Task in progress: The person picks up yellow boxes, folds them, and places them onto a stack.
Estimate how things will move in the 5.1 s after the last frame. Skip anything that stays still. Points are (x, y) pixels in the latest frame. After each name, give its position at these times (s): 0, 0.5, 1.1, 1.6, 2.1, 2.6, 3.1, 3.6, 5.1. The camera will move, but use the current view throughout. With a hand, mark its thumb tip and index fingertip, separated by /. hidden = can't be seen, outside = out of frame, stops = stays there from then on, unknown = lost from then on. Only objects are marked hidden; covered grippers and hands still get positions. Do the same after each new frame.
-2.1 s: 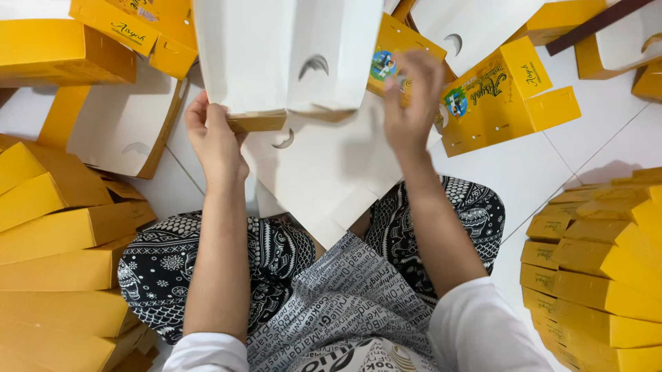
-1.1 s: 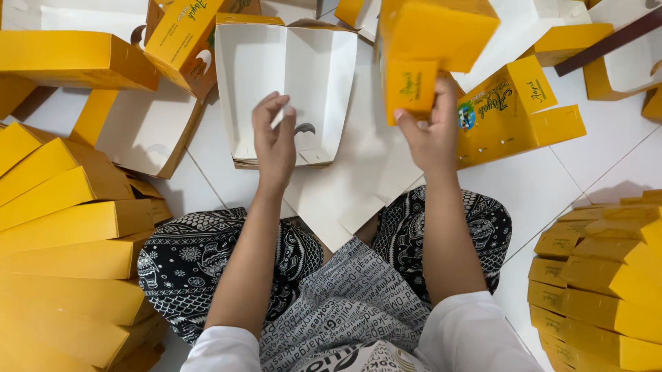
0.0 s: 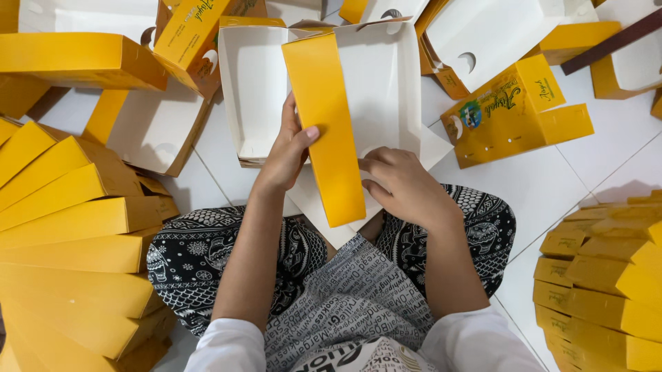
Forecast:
stack of nested yellow boxes: (257, 93) (257, 93) (257, 93) (257, 93) (257, 93) (257, 93) (257, 93) (257, 93) (371, 59)
yellow box with white inside: (346, 114) (349, 119) (348, 117) (352, 119) (340, 147) (355, 169) (267, 123) (275, 117) (501, 88)
left hand: (319, 137)/(303, 95) (322, 136)/(307, 97) (321, 136)/(310, 98) (317, 141)/(308, 97) (316, 152)/(346, 139) (336, 148)/(338, 121) (228, 99)/(255, 91) (237, 103)/(266, 104) (336, 156)/(317, 151)
right hand: (364, 189)/(356, 175) (365, 181)/(355, 172) (365, 167)/(353, 153) (352, 173)/(334, 148) (361, 153)/(359, 161) (382, 132)/(396, 116) (337, 216)/(334, 152) (321, 216)/(307, 218) (394, 123)/(390, 111)

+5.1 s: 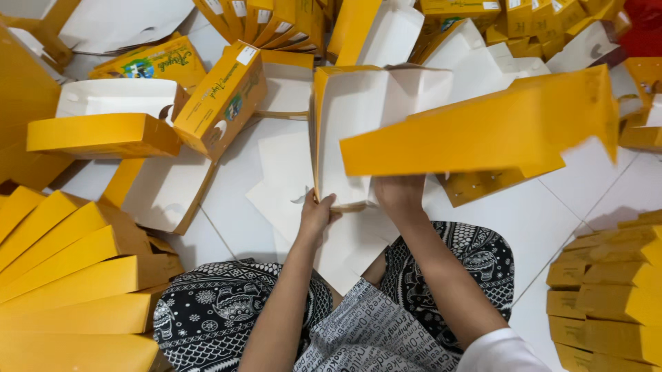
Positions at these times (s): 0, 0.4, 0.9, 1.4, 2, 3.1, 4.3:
stack of nested yellow boxes: (357, 114) (363, 148) (366, 137) (372, 98) (375, 94) (393, 103) (393, 103)
yellow box with white inside: (471, 129) (401, 143) (399, 131) (424, 96) (413, 85) (427, 97) (427, 97)
yellow and white foldable box blank: (331, 227) (331, 227) (331, 227) (331, 215) (303, 183) (322, 178) (318, 187)
pile of flat white box blanks: (284, 160) (284, 160) (284, 160) (284, 160) (294, 109) (294, 205) (294, 205)
left hand: (332, 199)/(315, 197) (359, 212)/(334, 205) (350, 192)/(332, 196) (292, 228)/(260, 230) (259, 185)/(255, 193) (268, 203)/(261, 203) (260, 226)/(264, 206)
right hand: (383, 165)/(378, 156) (366, 219)/(355, 200) (358, 224)/(361, 199) (367, 181)/(368, 150) (368, 183)/(361, 160) (386, 192)/(403, 174) (333, 231)/(327, 233)

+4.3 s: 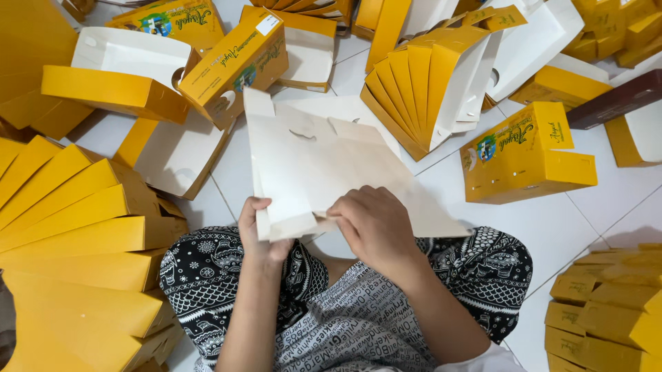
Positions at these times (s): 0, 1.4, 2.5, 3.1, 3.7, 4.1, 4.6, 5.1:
yellow and white foldable box blank: (331, 170) (363, 184) (362, 164) (329, 149) (355, 187) (365, 193) (349, 138) (358, 149)
left hand: (268, 203)/(275, 183) (354, 185)/(358, 180) (373, 184)/(382, 191) (359, 181)/(360, 169) (353, 177)/(347, 165) (383, 202)/(394, 197) (370, 201)/(378, 184) (361, 207)/(373, 210)
right hand: (338, 220)/(331, 221) (397, 204)/(381, 187) (395, 189)/(391, 185) (375, 216)/(363, 192) (376, 213)/(376, 215) (403, 193)/(400, 199) (412, 224)/(424, 182) (380, 221)/(417, 189)

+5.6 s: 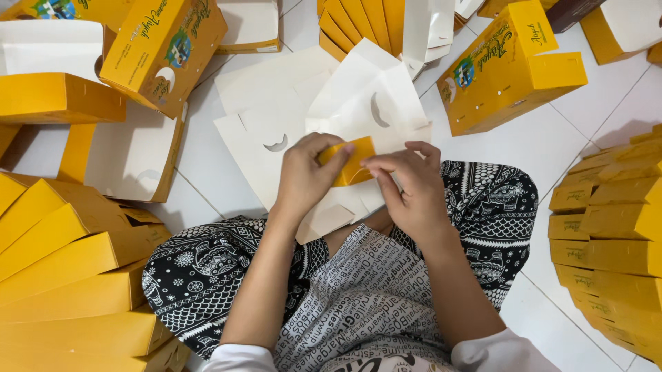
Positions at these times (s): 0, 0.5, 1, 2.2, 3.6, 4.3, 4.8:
yellow and white foldable box blank: (367, 119) (371, 122) (374, 132) (281, 146) (323, 124) (328, 146) (306, 154)
left hand: (348, 153)/(345, 151) (356, 159)/(368, 163) (351, 167)/(363, 171) (351, 167)/(352, 124) (374, 192)/(369, 156) (361, 192)/(366, 185) (360, 190)/(362, 155)
right hand: (374, 175)/(367, 171) (365, 165)/(365, 172) (365, 171)/(360, 174) (351, 157)/(360, 153) (379, 162)/(385, 130) (382, 147)/(391, 140) (365, 171)/(361, 174)

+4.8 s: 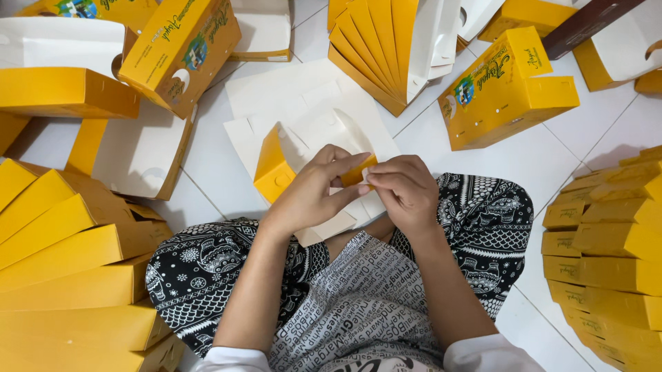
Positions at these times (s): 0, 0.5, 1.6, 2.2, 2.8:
yellow and white foldable box blank: (316, 160) (345, 135) (324, 112) (330, 143) (342, 161)
left hand: (365, 196)/(368, 164) (385, 211)/(397, 204) (278, 127)/(291, 112) (320, 148)/(315, 128) (332, 154)/(313, 125)
right hand: (371, 179)/(367, 182) (394, 157)/(414, 121) (394, 110)/(409, 63) (343, 134)/(335, 129) (371, 97)/(372, 94)

